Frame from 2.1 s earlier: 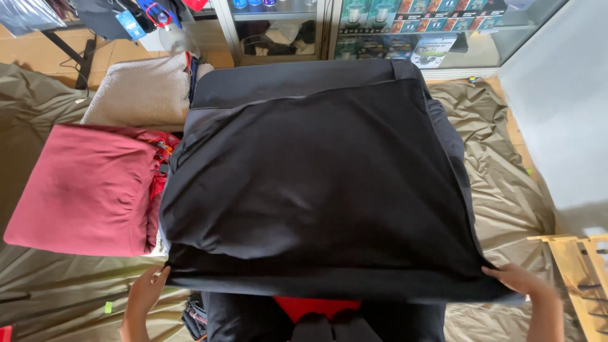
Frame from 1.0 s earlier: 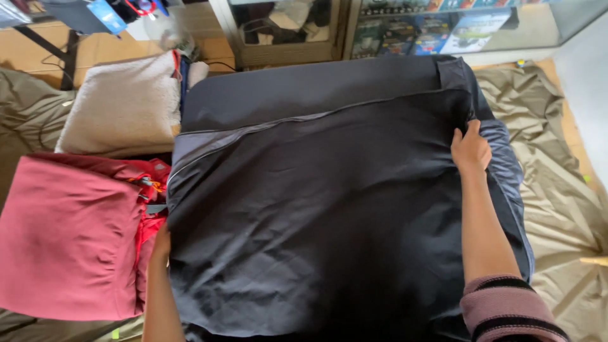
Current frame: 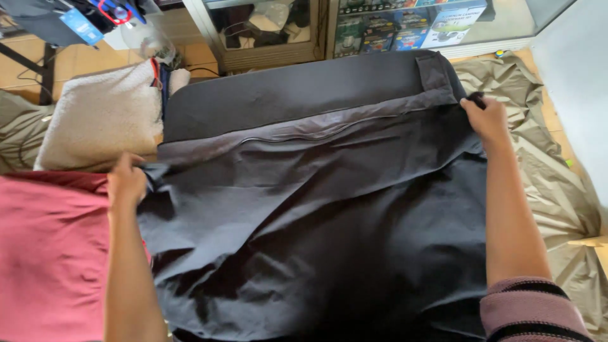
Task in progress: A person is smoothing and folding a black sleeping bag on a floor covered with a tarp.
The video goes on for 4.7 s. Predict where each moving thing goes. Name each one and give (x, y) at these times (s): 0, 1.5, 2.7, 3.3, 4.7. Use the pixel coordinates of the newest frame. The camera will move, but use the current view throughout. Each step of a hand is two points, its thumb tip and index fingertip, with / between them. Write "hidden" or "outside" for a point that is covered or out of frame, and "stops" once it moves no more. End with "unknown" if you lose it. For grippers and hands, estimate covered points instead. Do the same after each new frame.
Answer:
black sleeping bag with grey lining: (323, 228) (310, 161) (334, 186) (329, 191) (332, 192)
left hand: (133, 169)/(141, 161) (140, 86)/(125, 53) (163, 265)/(164, 266) (161, 289)/(160, 285) (169, 322)/(175, 320)
right hand: (467, 99)/(473, 106) (468, 28)/(496, 17) (513, 248)/(514, 250) (505, 249)/(520, 250) (521, 256)/(526, 262)

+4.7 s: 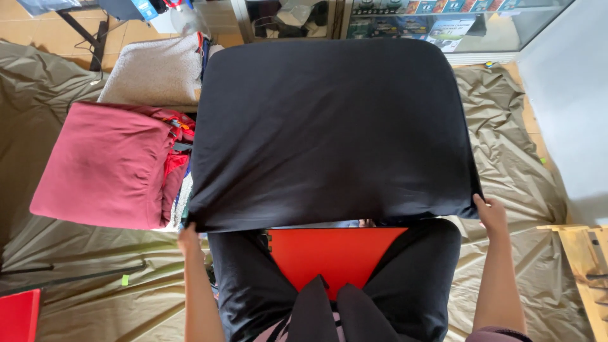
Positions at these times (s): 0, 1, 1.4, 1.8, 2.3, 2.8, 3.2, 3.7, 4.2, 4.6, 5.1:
black sleeping bag with grey lining: (331, 138) (328, 165) (329, 164) (331, 160) (339, 154) (333, 154) (335, 154) (333, 148) (336, 133) (344, 126) (342, 129)
left hand: (191, 220)/(195, 223) (174, 250)/(167, 253) (213, 221)/(203, 213) (366, 242)/(382, 225) (390, 179)/(401, 170) (400, 134)/(382, 138) (425, 133)/(421, 124) (409, 134)/(407, 124) (435, 74)/(424, 70) (427, 55)/(421, 60) (428, 105)/(415, 93)
right hand: (474, 193)/(480, 201) (499, 243)/(504, 241) (483, 224)/(493, 219) (466, 177)/(460, 183) (488, 188)/(488, 192) (437, 221)/(449, 205) (449, 221)/(455, 208) (433, 216)/(439, 200) (424, 154)/(446, 141) (416, 156)/(435, 141) (423, 158)/(446, 141)

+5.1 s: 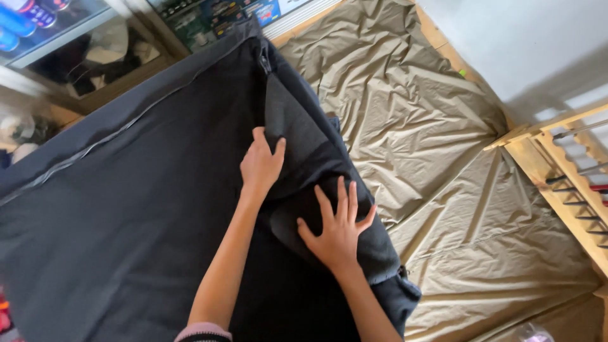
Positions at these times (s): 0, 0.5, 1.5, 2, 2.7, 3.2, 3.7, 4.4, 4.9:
black sleeping bag with grey lining: (199, 214) (180, 248) (204, 253) (216, 246) (200, 260) (213, 222) (204, 212) (208, 190) (175, 196)
left hand: (281, 136)/(262, 124) (253, 155)/(246, 136) outside outside outside (39, 230)/(8, 211) (31, 215)/(17, 201) outside (32, 246)/(12, 236)
right hand: (300, 220)/(315, 187) (323, 286)/(318, 270) (377, 216)/(395, 206) (430, 212)/(438, 222) (335, 167)/(346, 161) (272, 71)/(286, 54) (270, 59)/(276, 51) (293, 8)/(311, 9) (232, 149)/(238, 119)

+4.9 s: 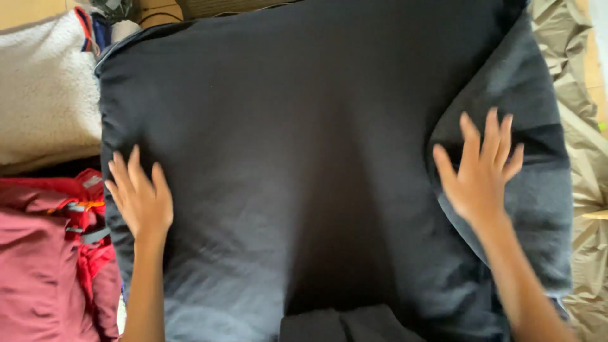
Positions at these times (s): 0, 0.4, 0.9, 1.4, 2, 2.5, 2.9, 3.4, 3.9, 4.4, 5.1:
black sleeping bag with grey lining: (328, 171) (329, 185) (322, 202) (318, 199) (319, 202) (307, 214) (330, 177) (331, 171) (326, 195) (314, 232) (323, 193)
left hand: (154, 168)/(134, 148) (134, 312)/(144, 312) (122, 341)/(128, 332) (146, 301)/(153, 287) outside outside (139, 280)/(165, 273) (135, 234)/(139, 225) (110, 292)/(106, 280) outside (127, 320)/(127, 297)
right hand: (440, 150)/(466, 116) (468, 240)/(494, 219) (524, 276)/(542, 258) (451, 254)/(472, 234) (436, 240)/(457, 219) (432, 241)/(453, 219) (433, 237)/(456, 215) (436, 223)/(460, 200) (437, 229)/(458, 207) (437, 228)/(456, 210) (217, 321)/(213, 316)

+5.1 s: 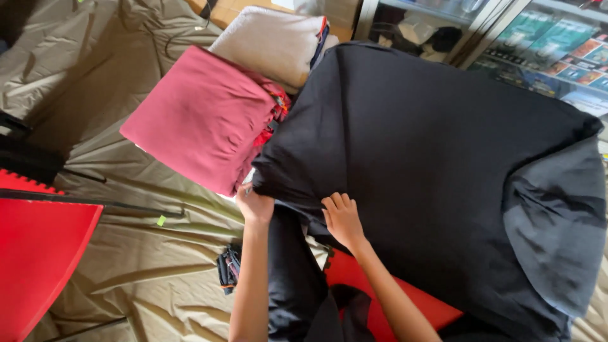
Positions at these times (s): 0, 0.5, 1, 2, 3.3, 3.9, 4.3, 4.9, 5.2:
left hand: (254, 184)/(258, 172) (260, 171)/(263, 178) (318, 147)/(307, 126) (260, 192)/(256, 183) (278, 190)/(289, 166) (326, 183)/(330, 167) (316, 190)/(313, 166) (289, 174)/(295, 148) (289, 198)/(297, 163)
right hand: (323, 210)/(324, 205) (340, 207)/(339, 206) (331, 205)/(328, 196) (380, 194)/(375, 189) (369, 225)/(365, 210) (411, 166)/(409, 151) (380, 186)/(371, 179) outside (515, 249)/(512, 257)

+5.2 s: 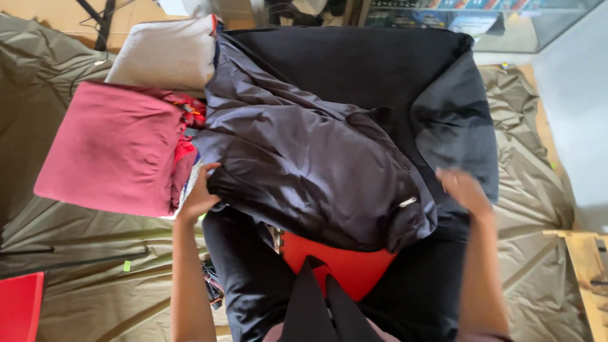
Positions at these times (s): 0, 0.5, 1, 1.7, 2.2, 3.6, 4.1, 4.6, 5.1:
black sleeping bag with grey lining: (342, 138) (353, 140) (367, 132) (363, 134) (347, 131) (339, 136) stops
left hand: (222, 200)/(219, 165) (205, 140)/(205, 133) (377, 84)/(390, 81) (324, 136)/(333, 125) (276, 191)/(258, 169) (194, 201)/(180, 189) (202, 198)/(180, 189) (207, 188)/(181, 183) (173, 188)/(160, 183)
right hand: (435, 173)/(438, 181) (409, 131)/(411, 130) (438, 170)/(441, 159) (432, 125)/(432, 131) (425, 163)/(426, 181) (487, 132)/(465, 132) (400, 181)/(415, 175) (396, 194)/(390, 195) (507, 200)/(507, 187)

